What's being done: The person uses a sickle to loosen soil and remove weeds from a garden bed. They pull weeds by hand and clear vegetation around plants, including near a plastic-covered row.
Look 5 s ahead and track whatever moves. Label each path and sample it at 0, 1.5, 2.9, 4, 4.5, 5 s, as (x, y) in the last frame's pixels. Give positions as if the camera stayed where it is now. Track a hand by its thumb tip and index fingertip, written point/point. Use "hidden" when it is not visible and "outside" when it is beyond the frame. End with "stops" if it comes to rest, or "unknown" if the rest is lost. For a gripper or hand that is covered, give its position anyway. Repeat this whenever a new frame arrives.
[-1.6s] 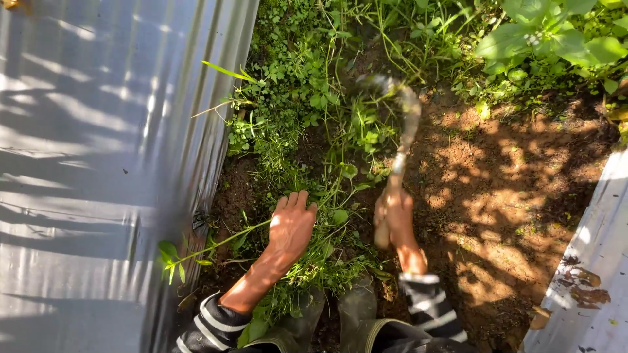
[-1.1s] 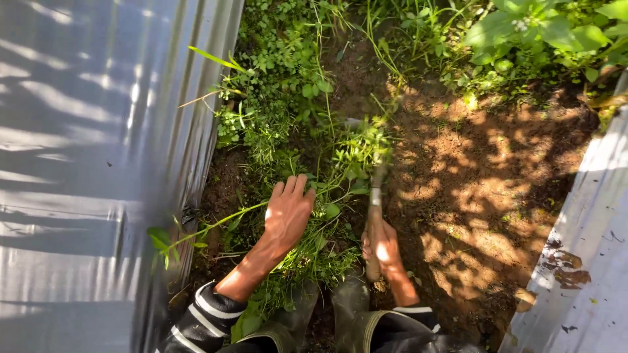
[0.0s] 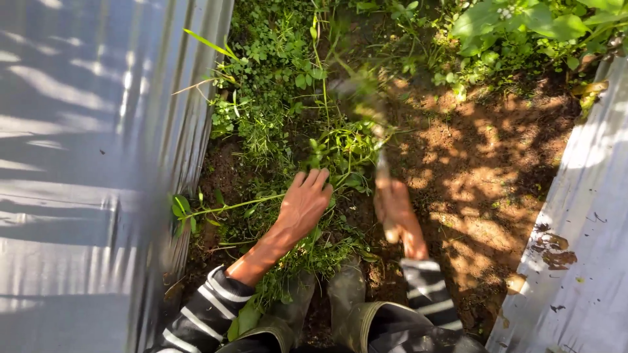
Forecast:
sickle with wooden handle: (380, 147) (397, 157) (378, 144) (375, 144) (373, 144) (379, 145)
pile of cut green weeds: (316, 221) (306, 234) (293, 229) stops
long grass weed: (213, 46) (213, 46) (213, 46) (185, 66) (205, 29) (278, 19)
left hand: (319, 198)/(323, 191) (317, 215)/(294, 172) (243, 106)/(270, 68) (232, 122)/(232, 113) (249, 95)/(245, 89) (272, 71)/(267, 58)
right hand: (381, 179)/(375, 192) (378, 191)/(372, 200) (372, 181)/(375, 200) (368, 184)/(373, 201) (363, 185)/(370, 203) (367, 182)/(372, 196)

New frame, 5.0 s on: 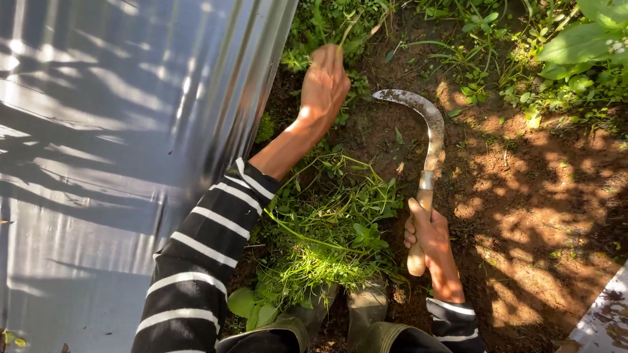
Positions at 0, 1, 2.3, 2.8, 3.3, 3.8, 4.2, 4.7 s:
sickle with wooden handle: (430, 165) (428, 167) (427, 172) (427, 167) (425, 173) (419, 173) (420, 174) (393, 174)
long grass weed: (345, 34) (277, 54) hidden hidden hidden hidden hidden hidden
left hand: (327, 74)/(324, 61) (308, 88)/(299, 74) (343, 109)/(333, 113) (324, 171)/(322, 172) (302, 158)/(304, 158) (320, 146)/(319, 150) (294, 213)/(291, 202) (314, 245)/(312, 232)
right hand: (410, 201)/(413, 217) (409, 202)/(413, 221) (407, 208)/(409, 221) (407, 204)/(410, 221) (406, 207)/(408, 225) (402, 209)/(405, 226) (403, 211)/(405, 228) (383, 218)/(386, 229)

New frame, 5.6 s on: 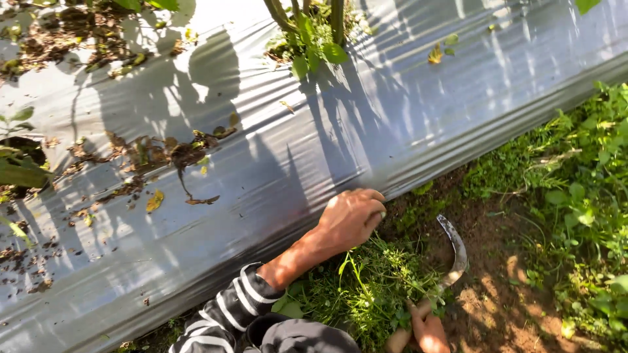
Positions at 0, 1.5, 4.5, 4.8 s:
sickle with wooden handle: (446, 281) (409, 304) stops
handful of weeds with broad-leaf sprig: (312, 49) (307, 32) (243, 38) (273, 51)
small clump of green weeds: (343, 27) (343, 27) (350, 32) (325, 33)
left hand: (380, 216)/(382, 213) (291, 46)/(292, 40) (248, 49)/(251, 7) (277, 47)/(257, 21)
right hand: (408, 312)/(409, 319) (323, 57)/(333, 57) (343, 37)/(355, 37) (326, 61)/(323, 52)

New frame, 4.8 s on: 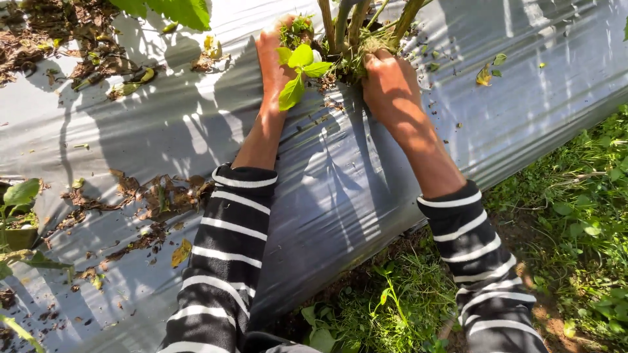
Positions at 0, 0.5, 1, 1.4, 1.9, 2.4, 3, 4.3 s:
handful of weeds with broad-leaf sprig: (299, 57) (326, 66) (315, 65) (301, 56) (309, 66) (345, 90) (406, 133) (442, 315)
small clump of green weeds: (378, 49) (372, 63) (371, 49) (362, 61) (378, 65) (370, 54) (412, 47) (469, 315)
left hand: (301, 50)/(282, 21) (301, 36)/(307, 41) (286, 52)/(300, 24) (298, 49)/(291, 40) (299, 55)/(296, 54) (315, 70)/(325, 54) (366, 131)/(381, 110) (448, 287)/(465, 273)
right hand: (369, 76)/(363, 65) (367, 69)/(366, 72) (348, 55)/(376, 78) (342, 72)/(372, 62) (387, 84)/(394, 92) (362, 71)/(375, 69) (393, 58)/(416, 25) (463, 345)/(467, 336)

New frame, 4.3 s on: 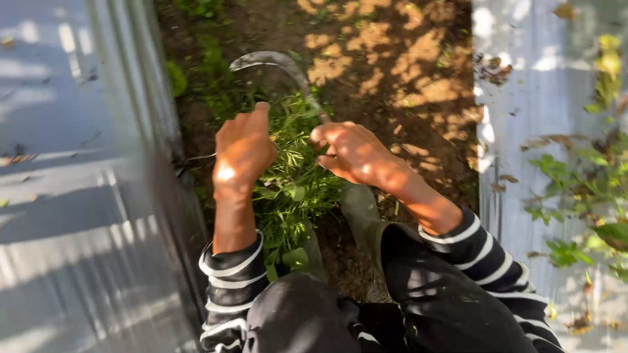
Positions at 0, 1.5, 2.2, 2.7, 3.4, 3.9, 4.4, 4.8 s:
left hand: (264, 142)/(260, 110) (414, 167)/(419, 158) (568, 150)/(568, 153) (607, 168)/(612, 171) (626, 170)/outside outside outside outside
right hand: (321, 157)/(317, 144) (577, 249)/(545, 215) (585, 234)/(572, 221) outside/(618, 232) outside outside outside outside

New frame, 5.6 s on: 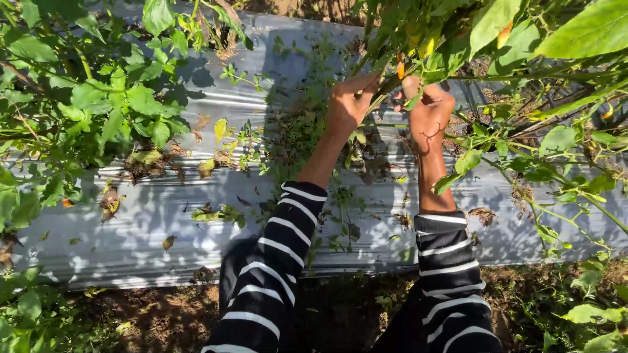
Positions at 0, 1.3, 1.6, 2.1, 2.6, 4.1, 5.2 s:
leaning chili plant: (388, 64) (389, 51) (391, 47) (384, 56) (368, 79) (364, 100) (364, 100)
left hand: (378, 79)/(381, 72) (375, 78)/(381, 74) (363, 76)/(371, 71) (360, 77)/(367, 74) (339, 106)/(343, 96) (303, 131)/(311, 113) (292, 131)/(284, 127)
right hand: (406, 80)/(404, 85) (400, 90)/(412, 83) (401, 84)/(394, 85) (395, 84)/(397, 87) (384, 110)/(387, 112) (331, 175)/(329, 186) (335, 176)/(331, 188)

